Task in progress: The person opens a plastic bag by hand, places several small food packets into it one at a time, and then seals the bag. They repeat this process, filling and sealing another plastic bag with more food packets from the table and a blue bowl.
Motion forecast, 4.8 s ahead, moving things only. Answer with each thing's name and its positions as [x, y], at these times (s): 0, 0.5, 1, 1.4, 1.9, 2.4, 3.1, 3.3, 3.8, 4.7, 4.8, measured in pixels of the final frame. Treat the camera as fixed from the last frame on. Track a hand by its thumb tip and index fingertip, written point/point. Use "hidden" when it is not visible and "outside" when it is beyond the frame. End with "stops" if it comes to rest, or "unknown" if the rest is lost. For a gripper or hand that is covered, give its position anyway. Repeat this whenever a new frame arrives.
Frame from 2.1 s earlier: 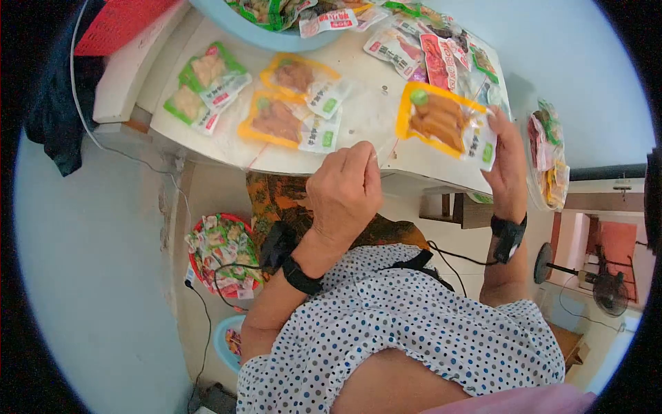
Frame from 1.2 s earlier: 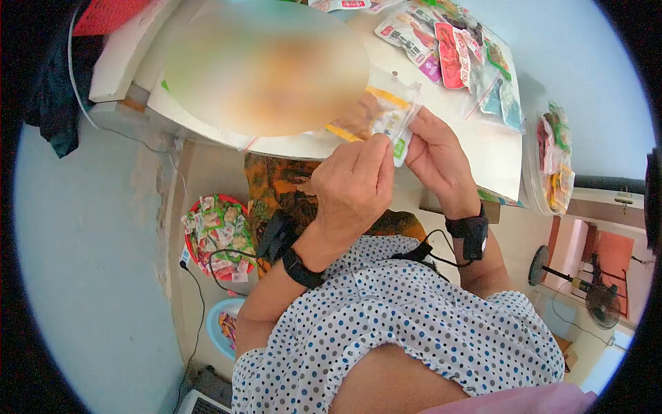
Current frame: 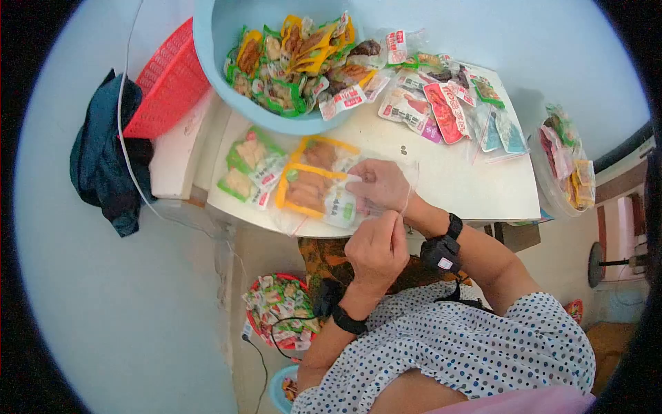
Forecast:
yellow snack packet with barcode label: [317, 42] [317, 42] [317, 42] [317, 42] [317, 42] [310, 41] [328, 42] [355, 43] [451, 109] [443, 217] [435, 223]
left hand: [397, 217]/[394, 214] [392, 218]/[391, 215] [395, 221]/[395, 217] [396, 223]/[395, 220] [396, 220]/[396, 216] [395, 221]/[394, 217] [396, 220]/[394, 217] [398, 219]/[397, 216] [393, 216]/[392, 213] [421, 218]/[412, 199] [424, 221]/[418, 206]
right hand: [350, 187]/[349, 179] [420, 177]/[415, 181] [348, 37]/[353, 51] [317, 34]/[334, 43] [338, 36]/[348, 44] [313, 33]/[330, 42] [346, 36]/[359, 49] [381, 47]/[388, 60] [457, 84]/[454, 90] [443, 203]/[444, 200] [438, 211]/[435, 204]

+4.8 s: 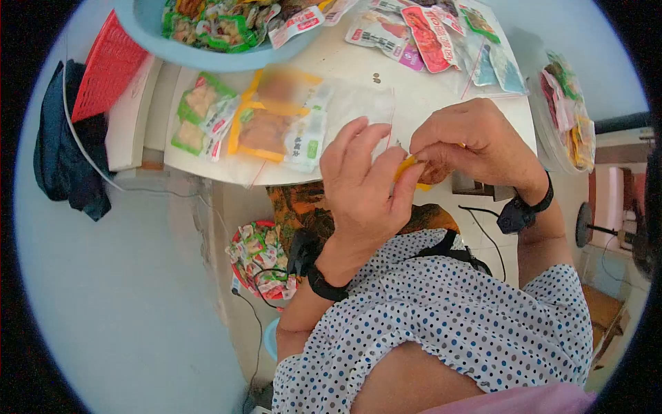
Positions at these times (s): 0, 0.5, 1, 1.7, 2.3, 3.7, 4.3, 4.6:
clear zip plastic bag with yellow packets: [313, 122] [313, 122] [313, 122] [317, 122] [316, 124] [313, 126] [327, 124] [323, 120]
yellow snack packet with barcode label: [422, 170] [421, 163] [439, 160] [440, 146] [371, 130] [289, 91] [299, 88] [301, 87]
left hand: [408, 165]/[399, 147] [386, 158]/[379, 155] [412, 164]/[405, 160] [377, 147]/[363, 120] [374, 141]/[370, 121] [380, 160]/[380, 140] [400, 186]/[401, 166] [393, 195]/[389, 171]
right hand: [426, 154]/[423, 145] [448, 190]/[443, 170] [454, 154]/[444, 142] [458, 147]/[452, 137] [400, 129]/[390, 119] [331, 101]/[333, 101] [335, 111]/[335, 104] [387, 106]/[382, 104]

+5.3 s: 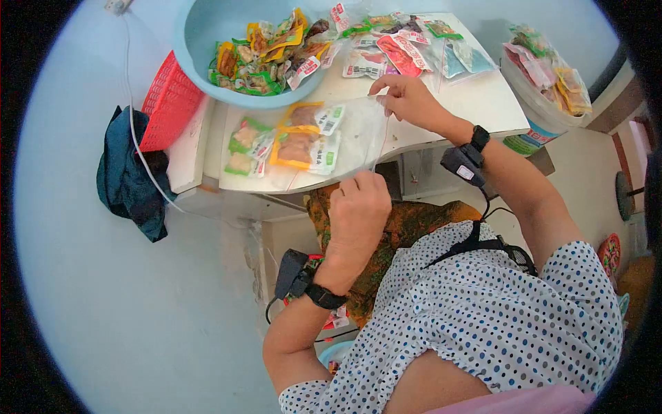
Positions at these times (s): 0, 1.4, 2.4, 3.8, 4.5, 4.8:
clear zip plastic bag with yellow packets: [331, 136] [350, 281] [375, 279] [387, 281] [375, 297] [377, 297]
left hand: [366, 191]/[365, 188] [302, 315]/[297, 308] [357, 286]/[342, 272] [362, 282]/[353, 278] [341, 309]/[334, 307] [346, 325]/[337, 321]
right hand: [381, 100]/[373, 95] [384, 231]/[383, 225] [382, 253]/[379, 244] [383, 266]/[375, 260] [393, 269]/[389, 259] [407, 260]/[410, 246]

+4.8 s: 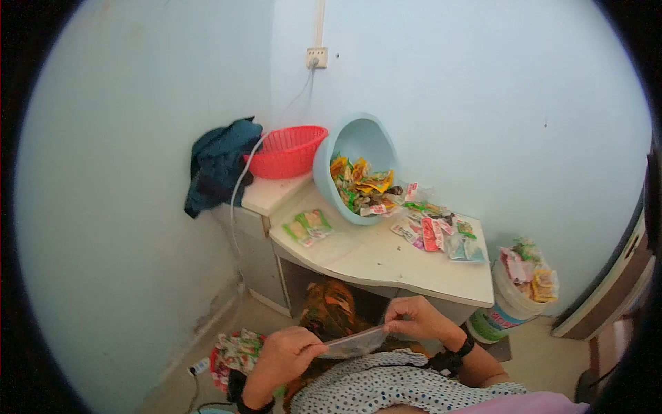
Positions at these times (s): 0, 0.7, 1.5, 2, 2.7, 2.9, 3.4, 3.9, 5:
clear zip plastic bag with yellow packets: [355, 344] [333, 354] [344, 356] [360, 356] [368, 360] [370, 361] [366, 362] [336, 357] [331, 354]
left hand: [326, 348]/[318, 345] [306, 346]/[301, 345] [313, 355]/[311, 359] [345, 353]/[334, 341] [352, 337]/[340, 337] [357, 340]/[344, 340] [370, 345]/[362, 346] [318, 350]/[314, 348] [293, 338]/[282, 335]
right hand: [385, 330]/[389, 325] [375, 331]/[379, 329] [384, 320]/[381, 324] [382, 329]/[382, 333] [383, 343]/[374, 340] [380, 341]/[372, 341] [373, 339]/[368, 341] [371, 330]/[368, 335] [368, 326]/[367, 332]

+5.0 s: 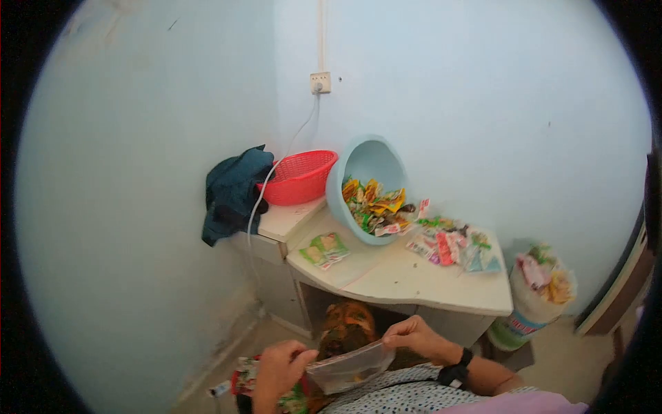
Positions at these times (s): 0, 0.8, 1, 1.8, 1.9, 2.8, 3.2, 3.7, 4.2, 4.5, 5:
clear zip plastic bag with yellow packets: [352, 368] [387, 370] [388, 371] [360, 367] [362, 371] [356, 375] [349, 362] [360, 355] [371, 356] [380, 358] [385, 355]
yellow snack packet with green-logo label: hidden hidden hidden hidden hidden hidden [335, 366] [344, 362] [356, 364] [364, 363] [371, 360]
yellow snack packet with barcode label: hidden hidden hidden hidden hidden hidden [365, 358] [377, 348] [387, 352] [395, 356] [399, 354]
left hand: [317, 356]/[306, 354] [377, 360]/[373, 355] [377, 359]/[373, 357] [362, 347]/[359, 353] [365, 356]/[363, 361] [348, 364]/[349, 369] [326, 349]/[337, 347] [351, 357]/[350, 347] [360, 362]/[360, 353] [367, 364]/[364, 355] [378, 365]/[376, 354]
right hand: [385, 341]/[385, 347] [397, 351]/[393, 351] [400, 352]/[391, 350] [390, 375]/[388, 371] [394, 377]/[391, 372] [374, 369]/[365, 365] [369, 357]/[365, 356] [377, 347]/[372, 349] [391, 349]/[378, 340] [395, 350]/[384, 340] [394, 353]/[385, 351]

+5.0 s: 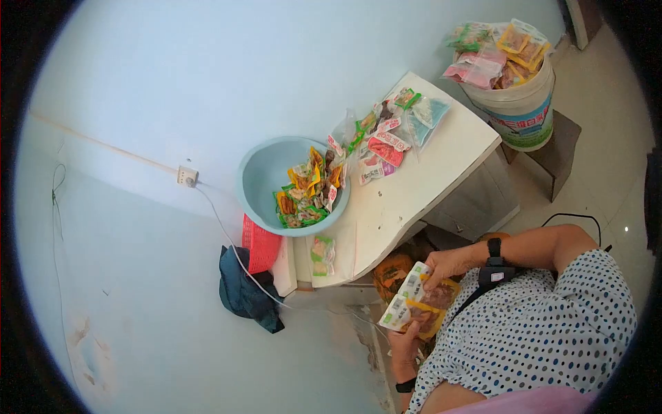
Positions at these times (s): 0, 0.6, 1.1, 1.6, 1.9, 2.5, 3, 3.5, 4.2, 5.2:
clear zip plastic bag with yellow packets: [420, 301] [423, 297] [425, 307] [420, 306] [403, 305] [416, 301] [425, 225] [511, 64] [508, 35] [508, 52]
yellow snack packet with green-logo label: [412, 317] [415, 313] [414, 312] [412, 312] [390, 309] [403, 304] [405, 217] hidden hidden hidden
yellow snack packet with barcode label: [432, 288] [438, 283] [433, 289] [427, 296] [424, 300] [438, 301] [443, 238] hidden hidden hidden
left hand: [416, 320]/[411, 308] [426, 318]/[418, 308] [433, 312]/[426, 299] [421, 317]/[412, 302] [404, 322]/[394, 304] [409, 321]/[400, 302] [413, 321]/[412, 297] [408, 312]/[411, 300] stops
right hand: [426, 292]/[422, 292] [431, 285]/[420, 280] [439, 310]/[428, 304] [415, 306]/[415, 297] [401, 295]/[408, 290] [418, 295]/[421, 292] [430, 211]/[427, 216] [524, 56]/[518, 54] [517, 30]/[518, 30] [503, 58]/[506, 50]

